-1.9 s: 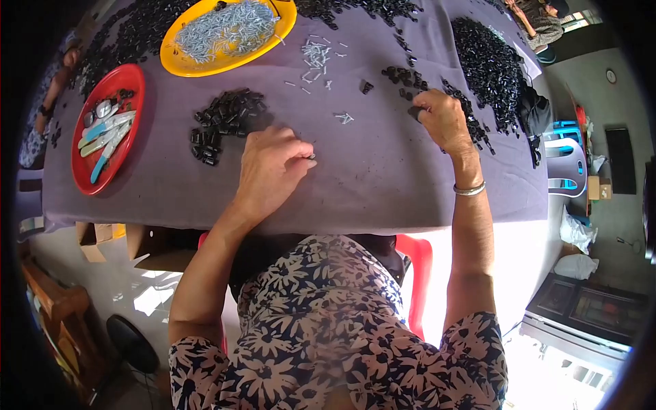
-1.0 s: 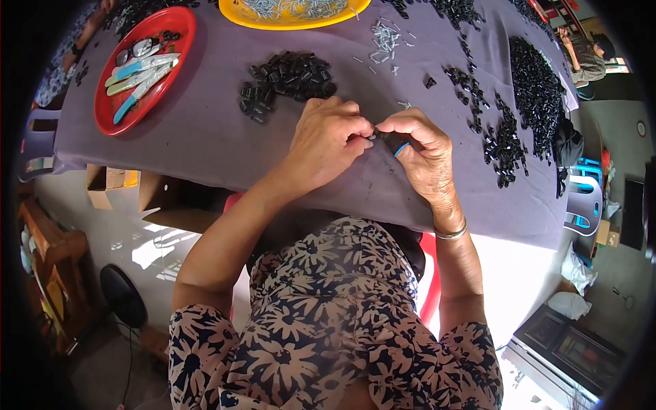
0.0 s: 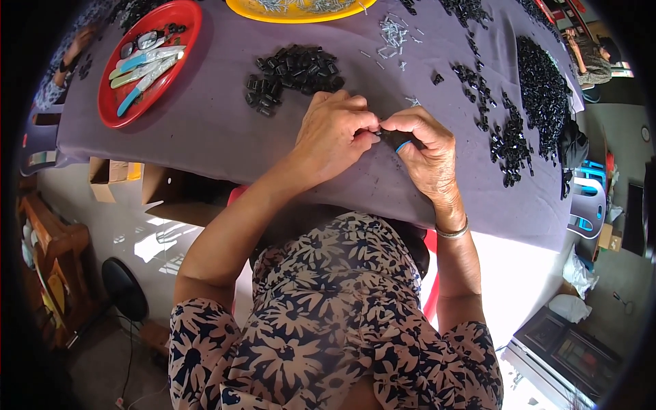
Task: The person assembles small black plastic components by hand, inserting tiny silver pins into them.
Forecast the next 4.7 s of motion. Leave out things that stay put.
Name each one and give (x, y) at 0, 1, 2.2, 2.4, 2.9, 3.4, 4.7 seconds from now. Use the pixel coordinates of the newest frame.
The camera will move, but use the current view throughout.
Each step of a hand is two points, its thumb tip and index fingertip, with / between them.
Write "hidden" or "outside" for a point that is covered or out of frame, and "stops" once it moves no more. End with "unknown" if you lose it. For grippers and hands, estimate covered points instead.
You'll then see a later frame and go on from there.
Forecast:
left hand: (369, 137)/(372, 132) (370, 136)/(368, 133) (364, 141)/(379, 104) (368, 135)/(387, 102) (371, 141)/(386, 111) (310, 63)/(307, 44) (420, 183)/(435, 184)
right hand: (404, 143)/(386, 124) (401, 142)/(380, 129) (368, 138)/(373, 135) (376, 133)/(375, 130) (375, 131)/(365, 125) (412, 106)/(405, 112) (462, 144)/(369, 127)

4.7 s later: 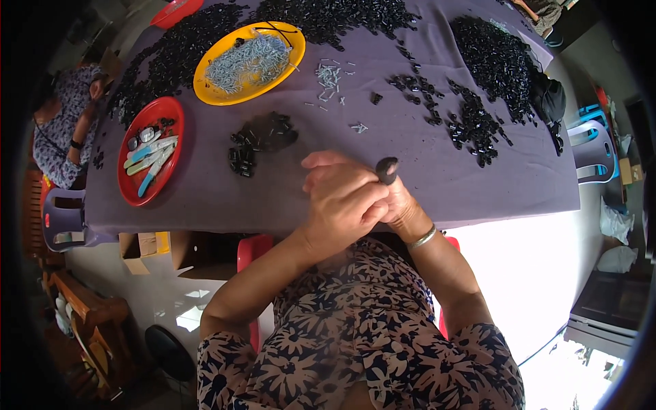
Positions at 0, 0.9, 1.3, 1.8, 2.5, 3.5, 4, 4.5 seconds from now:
left hand: (375, 193)/(383, 189) (341, 178)/(342, 164) (346, 178)/(346, 166) (326, 155)/(329, 164) (336, 168)/(334, 144) (338, 172)/(336, 152) stops
right hand: (386, 146)/(315, 162) (449, 101)/(434, 90) (431, 110)/(423, 101) (367, 156)/(358, 145) (359, 175)/(338, 160) (381, 163)/(364, 149) (407, 109)/(391, 94) (380, 123)/(371, 113)

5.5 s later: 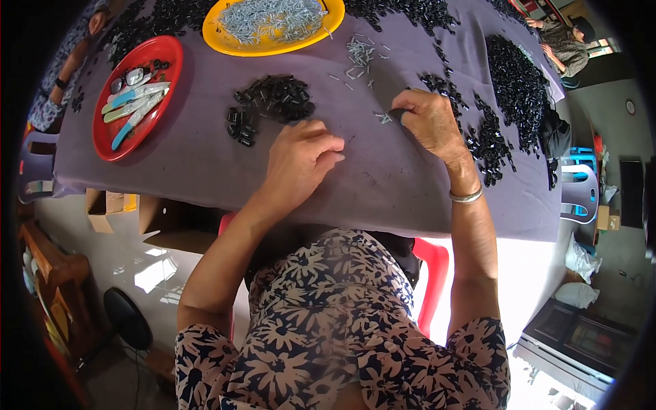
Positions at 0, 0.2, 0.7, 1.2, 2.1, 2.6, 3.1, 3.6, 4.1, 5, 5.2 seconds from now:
right hand: (411, 114)/(398, 104) (408, 114)/(396, 105) (404, 114)/(396, 110) (404, 111)/(396, 109) (410, 115)/(397, 108) (409, 114)/(407, 105) (379, 150)/(367, 141) (362, 150)/(357, 144) (364, 163)/(349, 145) (392, 154)/(376, 131) (456, 137)/(444, 118)

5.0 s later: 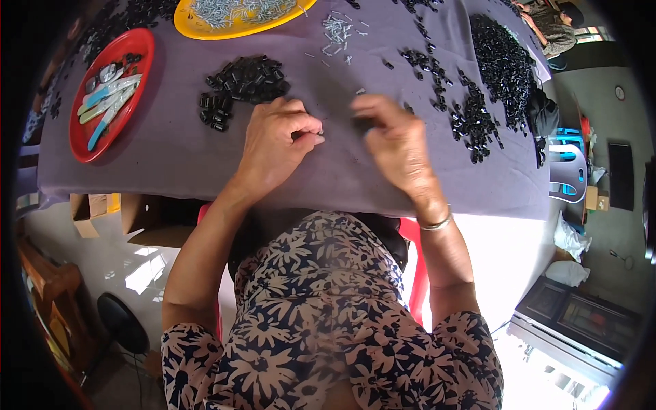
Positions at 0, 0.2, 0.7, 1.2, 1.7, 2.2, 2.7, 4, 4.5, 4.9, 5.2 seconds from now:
small black plastic piece: (409, 108) (409, 108) (408, 111) (325, 126) (322, 130) hidden hidden hidden hidden hidden hidden
small black plastic piece: hidden hidden hidden hidden hidden hidden hidden (390, 82) (336, 143) (329, 139) (327, 135)
left hand: (315, 138)/(315, 133) (317, 137)/(316, 132) (320, 137)/(320, 132) (322, 138)/(321, 132) (320, 138)/(317, 131) (321, 139)/(328, 111) (318, 141)/(324, 102) (311, 126)/(312, 103) (333, 154)/(334, 131) (326, 145)/(326, 129) (322, 141)/(319, 132)
right hand: (374, 132)/(356, 107) (441, 113)/(428, 93) (419, 121)/(411, 108) (353, 135)/(337, 121) (345, 135)/(333, 122) (348, 137)/(333, 125) (339, 132)/(330, 129) (394, 93)/(389, 83) (356, 154)/(340, 138) (357, 71)/(341, 58) (338, 65)/(333, 59)

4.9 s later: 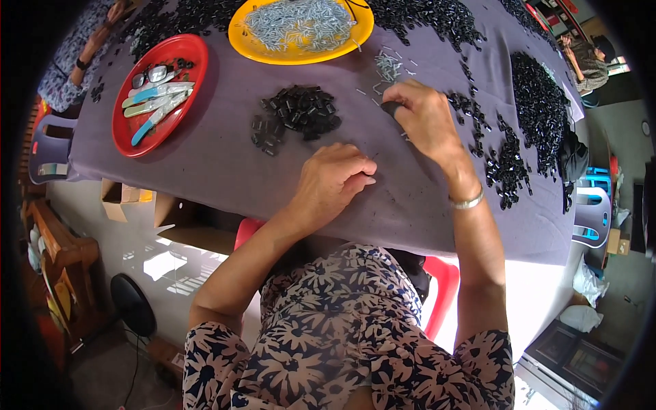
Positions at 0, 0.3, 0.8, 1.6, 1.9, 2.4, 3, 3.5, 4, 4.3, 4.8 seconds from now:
small black plastic piece: (371, 175) (369, 171) (366, 168) (361, 171) (360, 172) (380, 185) (382, 186) (387, 184) (386, 185) (385, 185) hidden
left hand: (368, 180)/(369, 166) (364, 175)/(363, 167) (360, 173)/(362, 169) (353, 170)/(355, 165) (352, 174)/(356, 164) (374, 188)/(379, 180) (377, 187)/(380, 183) (383, 188)/(383, 182) (381, 185)/(385, 181) (378, 183)/(383, 179) (376, 182)/(391, 160)
right hand: (403, 111)/(389, 97) (385, 102)/(380, 95) (386, 173)/(372, 163) (368, 175)/(362, 164) (418, 175)/(409, 155) (491, 159)/(486, 145) (484, 161)/(481, 145) (408, 187)/(403, 177) (408, 194)/(395, 182) (407, 196)/(394, 183) (394, 199)/(391, 189)

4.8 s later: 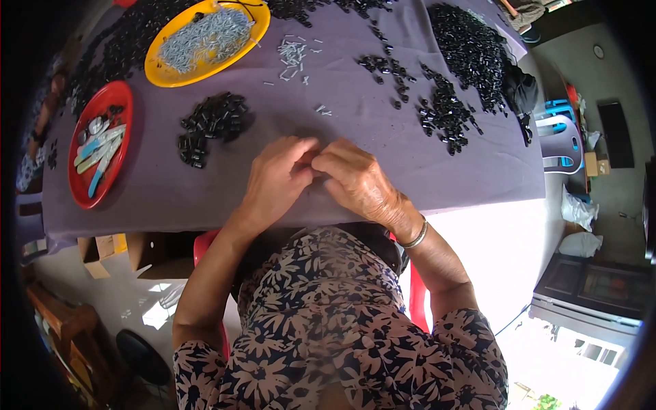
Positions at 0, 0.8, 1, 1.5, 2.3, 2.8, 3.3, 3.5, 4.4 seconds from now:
small black plastic piece: hidden hidden hidden hidden (313, 159) (309, 160) (303, 158) (305, 160) (293, 137)
tiny silver pin: hidden hidden hidden hidden hidden hidden (334, 113) (334, 113) (303, 133)
left hand: (308, 165)/(314, 139) (316, 165)/(319, 132) (313, 167)/(314, 138) (254, 135)/(249, 119) (303, 169)/(295, 130) (302, 169)/(304, 146) (300, 164)/(299, 152) (298, 166)/(299, 155) (292, 148)/(292, 135)
right hand: (328, 176)/(319, 166) (325, 157)/(319, 157) (328, 161)/(319, 159) (419, 93)/(407, 83) (333, 160)/(316, 152) (323, 156)/(308, 150) (361, 119)/(349, 108) (355, 117)/(342, 107) (312, 129)/(305, 133)

